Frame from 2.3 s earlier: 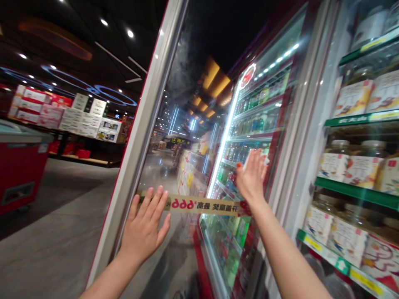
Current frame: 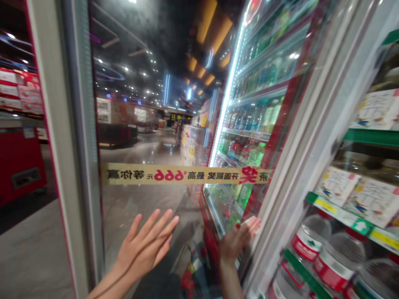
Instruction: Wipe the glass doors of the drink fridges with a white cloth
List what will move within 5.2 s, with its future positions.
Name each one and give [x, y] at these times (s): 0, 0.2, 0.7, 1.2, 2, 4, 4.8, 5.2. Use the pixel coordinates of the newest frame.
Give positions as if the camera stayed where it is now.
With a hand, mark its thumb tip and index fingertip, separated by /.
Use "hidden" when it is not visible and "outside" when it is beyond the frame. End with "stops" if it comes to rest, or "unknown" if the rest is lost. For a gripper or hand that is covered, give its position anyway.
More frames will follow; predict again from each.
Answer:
white cloth: [191, 234] [190, 235] [166, 224] [139, 214] [235, 184] [219, 239] [207, 220] [181, 175]
left hand: [170, 235]/[177, 220] [163, 232]/[163, 218] [149, 238]/[133, 230] [150, 242]/[136, 237] [145, 244]/[133, 236] [155, 233]/[154, 222] [154, 230]/[146, 221] [152, 233]/[140, 220]

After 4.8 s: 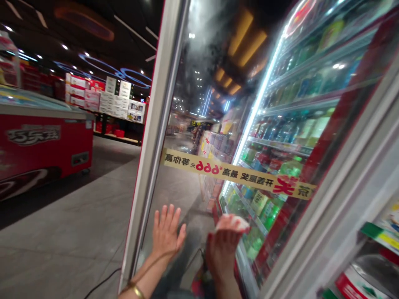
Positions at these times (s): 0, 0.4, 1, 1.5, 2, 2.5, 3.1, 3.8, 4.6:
white cloth: [234, 225] [215, 173] [170, 200] [177, 170] [204, 183] [205, 207] [188, 130] [227, 143] [246, 153]
left hand: [182, 221]/[180, 210] [179, 224]/[172, 208] [173, 236]/[164, 219] [196, 184]/[184, 164] [205, 202]/[216, 185] [209, 220]/[222, 200] [204, 150]/[200, 123] [227, 156]/[250, 137] [246, 161]/[266, 151]
right hand: [212, 233]/[213, 213] [196, 192]/[194, 173] [163, 220]/[152, 203] [250, 233]/[272, 227] [226, 218]/[238, 207] [246, 193]/[263, 178] [250, 187]/[262, 170] [279, 156]/[298, 132] [276, 157]/[293, 136]

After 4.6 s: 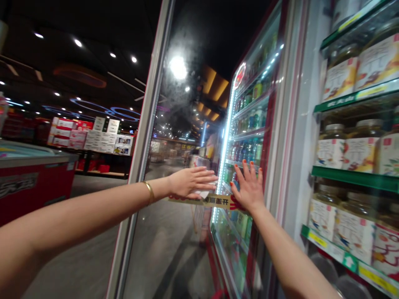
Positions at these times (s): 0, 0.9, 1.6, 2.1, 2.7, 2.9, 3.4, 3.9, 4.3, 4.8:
white cloth: [203, 184] [227, 176] [242, 189] [166, 218] [154, 192] [173, 255] [166, 214] [163, 180] [172, 170] [197, 170]
left hand: [202, 190]/[216, 180] [233, 189]/[244, 171] [242, 195]/[253, 186] [174, 230]/[182, 204] [168, 208]/[158, 187] [179, 270]/[189, 245] [178, 225]/[180, 202] [178, 196]/[170, 176] [185, 184]/[179, 165] [208, 187]/[203, 164]
right hand: [230, 182]/[235, 165] [234, 202]/[248, 186] [239, 204]/[259, 190] [215, 202]/[214, 186] [215, 201]/[214, 185] [215, 200]/[214, 185] [214, 199]/[213, 185] [213, 198]/[213, 183] [226, 209]/[226, 195] [226, 209]/[225, 194]

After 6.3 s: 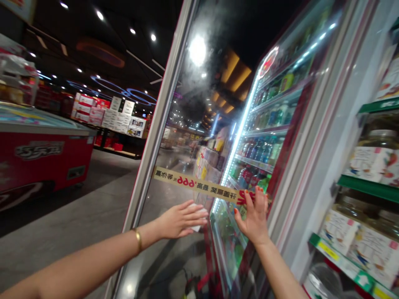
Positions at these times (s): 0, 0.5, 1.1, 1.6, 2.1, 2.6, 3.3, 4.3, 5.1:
white cloth: [195, 220] [161, 232] [165, 198] [174, 223] [190, 233] [195, 228] [166, 189] [203, 221] [179, 158]
left hand: [195, 230]/[208, 220] [167, 239]/[177, 226] [174, 209]/[171, 190] [180, 233]/[188, 217] [195, 247]/[203, 230] [198, 239]/[209, 227] [176, 196]/[173, 178] [208, 231]/[219, 218] [191, 172]/[189, 153]
right hand: [235, 207]/[245, 193] [224, 211]/[227, 196] [225, 211]/[227, 197] [225, 211]/[227, 196] [225, 211]/[226, 197] [226, 211]/[228, 196] [225, 212]/[227, 197] [232, 219]/[250, 204] [231, 216]/[244, 204]

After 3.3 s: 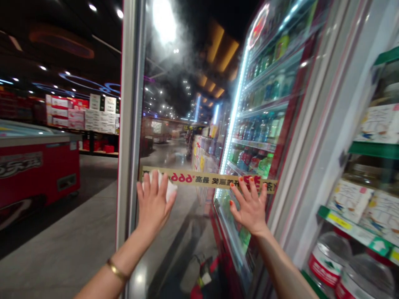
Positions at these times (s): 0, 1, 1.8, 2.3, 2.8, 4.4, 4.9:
white cloth: [162, 186] [208, 213] [171, 150] [154, 207] [200, 203] hidden hidden
left hand: [174, 191]/[168, 173] [215, 222]/[224, 208] [188, 163]/[182, 142] [170, 214]/[167, 197] [197, 223]/[191, 200] [164, 208]/[164, 192] [163, 205]/[165, 190]
right hand: [231, 199]/[231, 184] [239, 207]/[257, 189] [237, 204]/[251, 190] [235, 200]/[242, 186] [185, 231]/[189, 204] unknown

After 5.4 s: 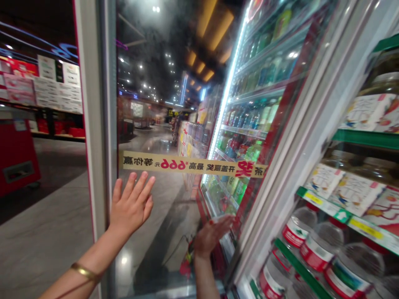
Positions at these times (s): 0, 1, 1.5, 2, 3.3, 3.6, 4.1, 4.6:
white cloth: [223, 223] [180, 245] [202, 208] [218, 175] [191, 175] [243, 158] [201, 194] [198, 210]
right hand: [194, 225]/[200, 208] [169, 248]/[177, 231] [202, 206]/[206, 187] [203, 181]/[201, 162] [190, 179]/[190, 154] [225, 168]/[244, 151] [196, 200]/[200, 181] [190, 215]/[191, 198]

